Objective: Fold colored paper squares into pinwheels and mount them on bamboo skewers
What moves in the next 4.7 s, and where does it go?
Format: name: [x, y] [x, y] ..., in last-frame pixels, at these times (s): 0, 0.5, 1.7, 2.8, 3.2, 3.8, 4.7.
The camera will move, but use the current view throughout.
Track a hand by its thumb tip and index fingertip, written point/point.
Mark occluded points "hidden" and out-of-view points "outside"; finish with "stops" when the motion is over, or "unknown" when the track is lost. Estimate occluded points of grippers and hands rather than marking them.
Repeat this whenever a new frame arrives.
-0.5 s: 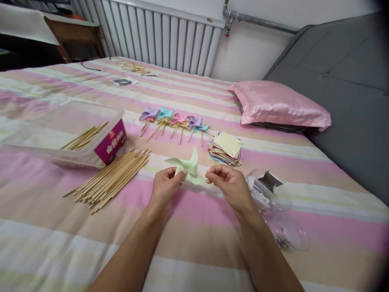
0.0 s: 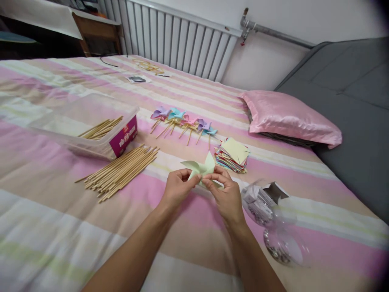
right hand: [205, 179]/[203, 178] [205, 178]/[203, 177] [206, 177]/[214, 173] [205, 177]/[202, 173] stops

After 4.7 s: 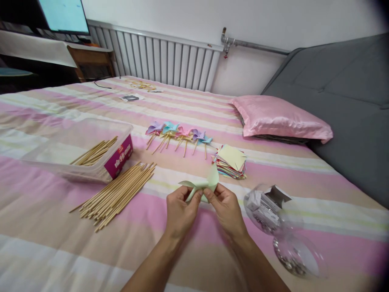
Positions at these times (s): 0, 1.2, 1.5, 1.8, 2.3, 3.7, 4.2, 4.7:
light green paper pinwheel: [202, 185] [205, 188] [206, 188] [205, 186] [213, 183] stops
small metal thumbtack: hidden [204, 193] [205, 193] [203, 191] [211, 185] hidden hidden hidden
left hand: [202, 191]/[202, 193] [206, 195]/[201, 200] [207, 195]/[202, 201] [207, 196]/[203, 196] [202, 190]/[202, 180] [134, 183]/[136, 184] [136, 182]/[137, 184] [139, 181]/[139, 179]
right hand: [204, 188]/[201, 185] [205, 194]/[200, 190] [206, 192]/[201, 189] [206, 191]/[201, 184] [212, 185]/[210, 179] [215, 188]/[215, 182] stops

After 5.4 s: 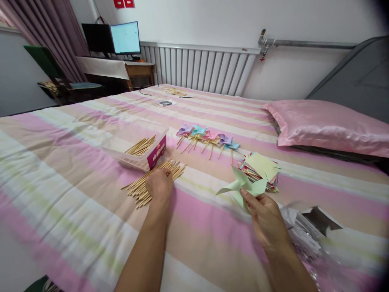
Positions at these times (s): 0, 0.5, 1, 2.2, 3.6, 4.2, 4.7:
light green paper pinwheel: [243, 187] [242, 187] [243, 188] [258, 209] [255, 206] stops
bamboo skewer: hidden hidden hidden [240, 195] [248, 197] stops
left hand: [168, 174]/[170, 173] [169, 178]/[170, 177] [167, 175]/[169, 177] [239, 198]/[239, 205] [239, 209]/[247, 206] [241, 208]/[245, 207] [238, 210]/[245, 208]
right hand: [242, 190]/[243, 186] [242, 190]/[244, 186] [242, 190]/[244, 187] [262, 201]/[259, 203] [265, 203]/[261, 203] [263, 201]/[261, 202] [261, 201]/[259, 202]

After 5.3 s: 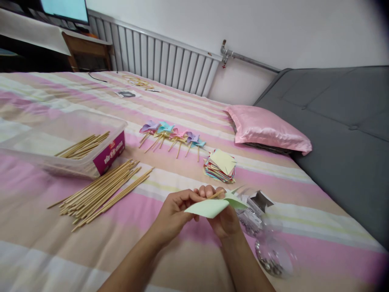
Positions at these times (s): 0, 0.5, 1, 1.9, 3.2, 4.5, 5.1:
bamboo skewer: [210, 197] [210, 197] [210, 197] [210, 197] [210, 197] [204, 201] [203, 202]

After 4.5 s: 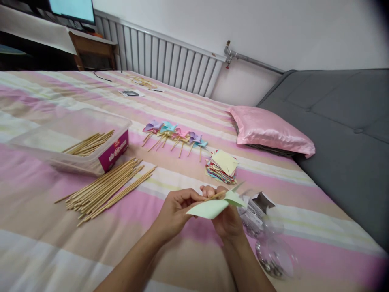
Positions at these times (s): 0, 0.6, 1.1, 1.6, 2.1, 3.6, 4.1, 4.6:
light green paper pinwheel: [216, 204] [217, 204] [215, 192] [212, 172] [180, 175] [166, 253] [163, 257] [165, 226]
small metal thumbtack: hidden hidden hidden [212, 171] [180, 175] [166, 253] [163, 257] [166, 223]
bamboo skewer: [207, 200] [206, 200] [194, 201] [201, 194] [178, 199] outside outside [154, 283]
left hand: [208, 206]/[207, 206] [210, 206]/[208, 207] [209, 202]/[207, 205] [206, 198]/[207, 206] [186, 212]/[187, 210] outside outside outside
right hand: [227, 201]/[219, 201] [227, 202]/[220, 200] [220, 189]/[217, 186] [233, 177]/[223, 175] [203, 218]/[206, 212] outside outside outside

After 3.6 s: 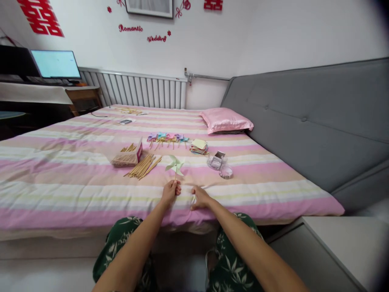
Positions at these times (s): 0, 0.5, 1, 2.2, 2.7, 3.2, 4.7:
light green paper pinwheel: [176, 165] [175, 164] [173, 154] [186, 163] [184, 162] [191, 165] [189, 164]
small metal thumbtack: [176, 165] [175, 164] [173, 153] [187, 165] [184, 162] [192, 166] [189, 164]
bamboo skewer: [176, 178] [174, 177] [174, 167] [184, 177] stops
left hand: [178, 179]/[180, 183] [177, 177]/[179, 182] [176, 169]/[179, 172] [186, 179]/[189, 183] [182, 177]/[186, 180] stops
right hand: [192, 210]/[192, 194] [195, 208]/[193, 195] [191, 173]/[191, 171] [191, 169]/[186, 168] [188, 172]/[189, 167] [189, 172]/[192, 170] [192, 172]/[194, 168]

